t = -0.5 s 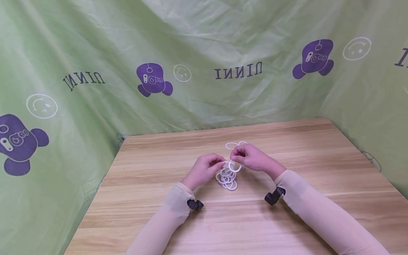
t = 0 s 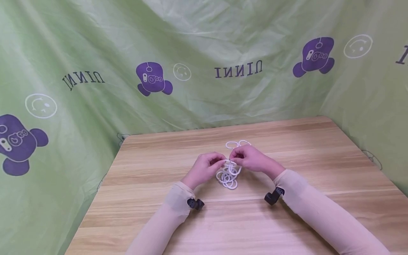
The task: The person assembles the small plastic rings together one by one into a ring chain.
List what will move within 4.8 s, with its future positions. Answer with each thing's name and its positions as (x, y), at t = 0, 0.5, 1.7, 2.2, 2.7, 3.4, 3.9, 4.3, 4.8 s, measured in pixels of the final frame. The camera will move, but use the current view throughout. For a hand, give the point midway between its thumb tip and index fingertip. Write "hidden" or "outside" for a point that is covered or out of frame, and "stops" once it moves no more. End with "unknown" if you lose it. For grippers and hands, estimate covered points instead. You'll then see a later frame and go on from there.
white plastic ring: (235, 167) (232, 163) (227, 158) (226, 158) (226, 160) stops
white plastic ring: (245, 144) (245, 144) (245, 144) (243, 145) (242, 149) (236, 155) (234, 162) stops
right hand: (232, 162) (231, 156) (255, 142) (250, 147) (248, 148) (237, 147) (233, 153) stops

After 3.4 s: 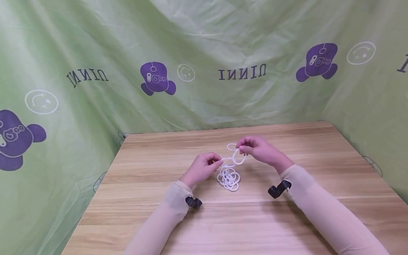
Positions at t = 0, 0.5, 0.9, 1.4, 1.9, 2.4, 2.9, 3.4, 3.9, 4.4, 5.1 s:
white plastic ring: (239, 157) (237, 164) (237, 164) (239, 164) (234, 159) (229, 156) (225, 153) (226, 155) (225, 155) (228, 158) (229, 158)
right hand: (239, 149) (235, 155) (235, 156) (236, 157) (233, 150) (230, 150) (237, 142) (236, 145) (238, 146) (237, 141) (232, 146)

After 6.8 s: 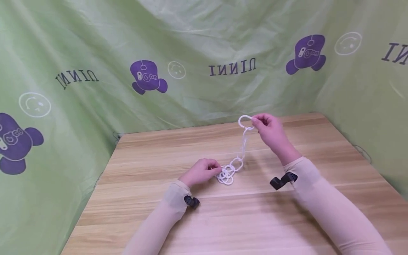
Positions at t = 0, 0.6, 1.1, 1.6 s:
white plastic ring chain: (232, 168) (250, 161) (242, 152) (234, 159)
white plastic ring: (244, 147) (263, 143) (269, 132) (262, 144)
white plastic ring: (246, 133) (267, 131) (281, 124) (273, 138)
white plastic ring: (245, 122) (267, 120) (290, 115) (281, 132)
left hand: (222, 172) (235, 182) (200, 175) (190, 172)
right hand: (253, 120) (275, 118) (298, 114) (288, 129)

